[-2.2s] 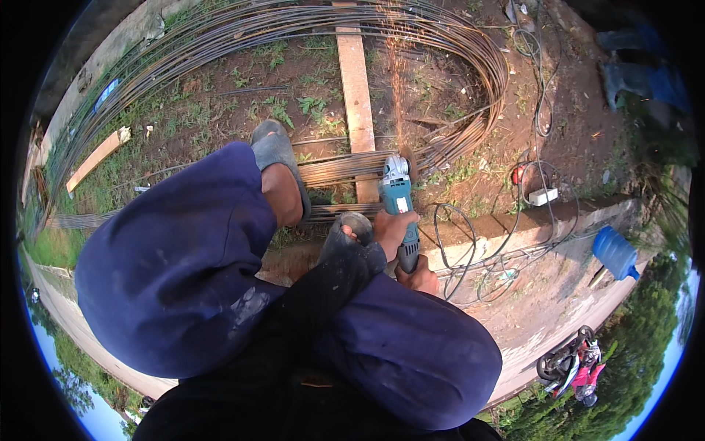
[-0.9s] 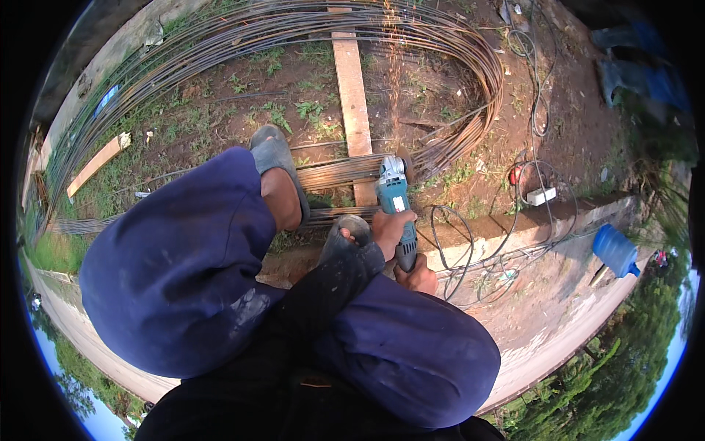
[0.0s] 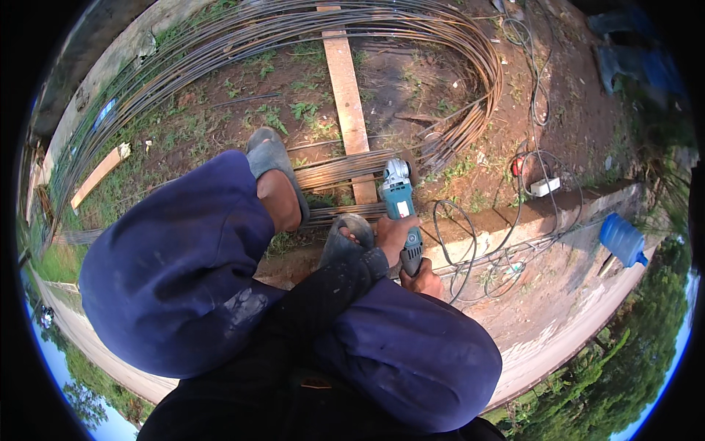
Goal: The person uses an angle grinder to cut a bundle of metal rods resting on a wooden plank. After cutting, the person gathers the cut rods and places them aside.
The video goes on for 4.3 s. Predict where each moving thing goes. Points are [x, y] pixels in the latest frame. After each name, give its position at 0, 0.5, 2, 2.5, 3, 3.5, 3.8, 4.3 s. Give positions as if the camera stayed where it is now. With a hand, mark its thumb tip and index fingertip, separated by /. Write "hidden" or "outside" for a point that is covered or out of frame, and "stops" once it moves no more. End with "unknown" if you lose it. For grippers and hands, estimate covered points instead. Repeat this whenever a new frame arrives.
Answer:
teal angle grinder: [400, 203] [393, 197] [398, 205] [407, 216] [405, 225] [407, 222] [405, 218] [399, 209]
left hand: [418, 220]/[414, 220] [413, 214]/[410, 213] [416, 223]/[412, 223] [423, 234]/[418, 235] [419, 242]/[416, 242] [420, 238]/[417, 238] [420, 235]/[416, 236] [414, 226]/[410, 227]
right hand: [403, 272]/[422, 264] [402, 266]/[419, 259] [404, 275]/[422, 267] [408, 286]/[428, 277] [404, 294]/[424, 286] [408, 291]/[427, 283] [406, 286]/[424, 280] [399, 277]/[416, 271]

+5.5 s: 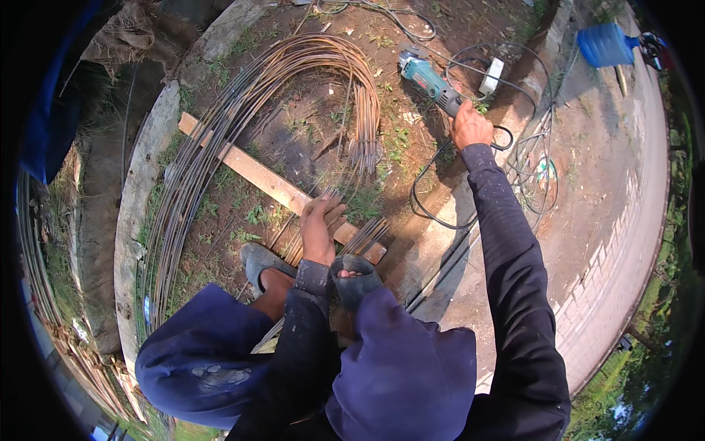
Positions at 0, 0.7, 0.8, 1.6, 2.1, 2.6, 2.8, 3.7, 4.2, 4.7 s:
teal angle grinder: [427, 80] [417, 79] [413, 79] [411, 82] [411, 82] [411, 82] [411, 82] hidden hidden hidden
curved bundle of metal rods: [253, 86] [253, 86] [253, 86] [253, 86] [253, 86] [253, 86] [253, 86] [239, 98] [234, 103] [240, 102]
left hand: [322, 197]/[325, 195] [306, 200]/[307, 201] [304, 198]/[305, 198] [324, 199]/[307, 187] [293, 174]/[290, 144] [236, 180]/[240, 150] [241, 207]/[241, 180] [281, 218]/[276, 188] [344, 242]/[303, 212] [343, 237]/[306, 209]
right hand: [455, 117]/[467, 108] [429, 130]/[437, 117] [427, 129]/[435, 116] [415, 157]/[405, 161] [395, 147]/[396, 132] [382, 136]/[384, 132] [385, 145]/[380, 138] [363, 86]/[369, 92] [355, 74]/[359, 77] [364, 74]/[374, 79]

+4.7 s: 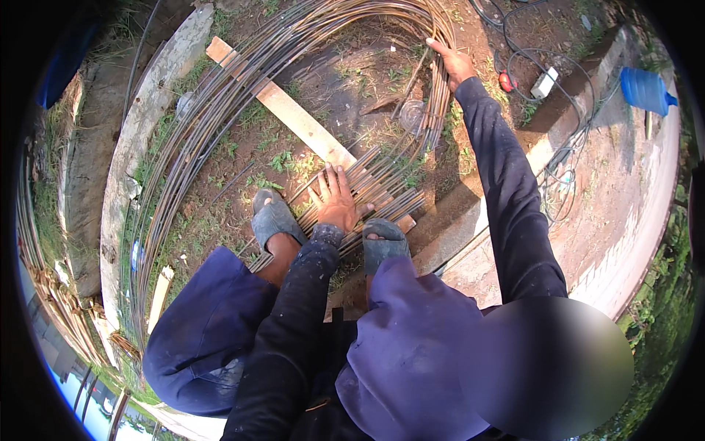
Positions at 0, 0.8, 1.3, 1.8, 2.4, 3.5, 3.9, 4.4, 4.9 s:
curved bundle of metal rods: [286, 37] [316, 22] outside [326, 14] [311, 19] [345, 12] stops
left hand: [370, 203]/[335, 167] [310, 32]/[300, 35] [395, 1]/outside [314, 63]/[319, 53] [285, 117]/[291, 104] [259, 120]/[268, 102] [260, 93]/[276, 66] [280, 92]/[295, 68] [286, 88]/[298, 68]
right hand: [429, 43]/[433, 51] [425, 53]/[425, 63] [451, 49]/[453, 60] [429, 58]/[425, 65] [436, 63]/[445, 69] [439, 82]/[440, 90] [497, 73]/[501, 75] [450, 145]/[418, 145] [435, 145]/[423, 146]

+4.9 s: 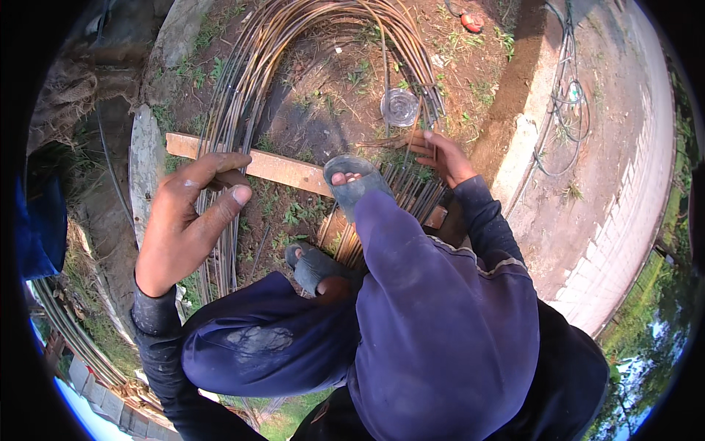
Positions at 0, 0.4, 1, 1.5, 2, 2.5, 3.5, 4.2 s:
curved bundle of metal rods: [256, 57] [256, 57] [239, 82] [252, 70] [216, 90] stops
single bent metal rod: hidden hidden hidden hidden hidden [307, 49] outside outside
left hand: [244, 196]/[242, 163] [246, 193]/[244, 159] [227, 223]/[227, 185] [212, 198]/[210, 165] [165, 154]/[168, 133] [256, 191]/[224, 168] [274, 141]/[231, 122] [268, 182]/[218, 163]
right hand: [430, 129]/[419, 132] [444, 32]/[442, 35] [406, 38]/[409, 46] [401, 39]/[407, 42] [432, 3]/outside [408, 55]/[418, 34] outside [465, 15]/[486, 12]

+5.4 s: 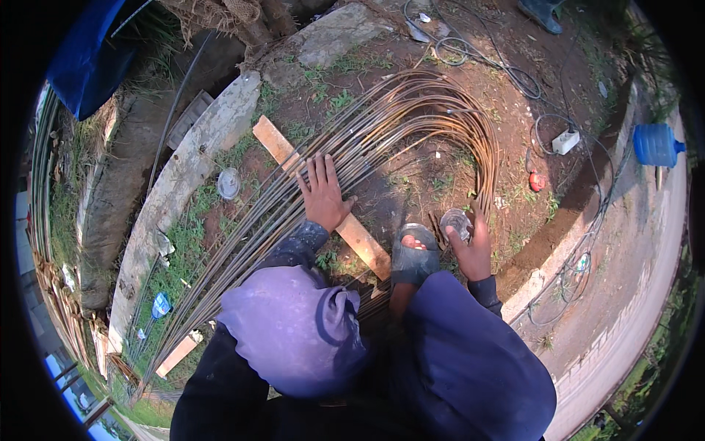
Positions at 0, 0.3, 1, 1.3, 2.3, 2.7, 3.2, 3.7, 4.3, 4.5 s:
curved bundle of metal rods: [369, 130] [369, 130] [330, 117] [344, 129] [350, 119] [327, 124] [333, 151] [345, 161] stops
left hand: [356, 197]/[325, 155] [343, 187]/[315, 145] [344, 188]/[316, 143] [339, 186]/[329, 154] [347, 174]/[338, 153] [354, 176]/[343, 162] [352, 167]/[344, 159] [354, 166]/[346, 152] [312, 252]/[298, 253] [303, 272]/[303, 273]
right hand: [450, 229]/[474, 204] [419, 204]/[434, 158] [399, 152]/[353, 109] [392, 140]/[373, 124] [386, 137]/[376, 127] [384, 140]/[380, 133] [391, 141]/[382, 130] [405, 131]/[393, 119] [397, 140]/[388, 128] [390, 147]/[380, 133]

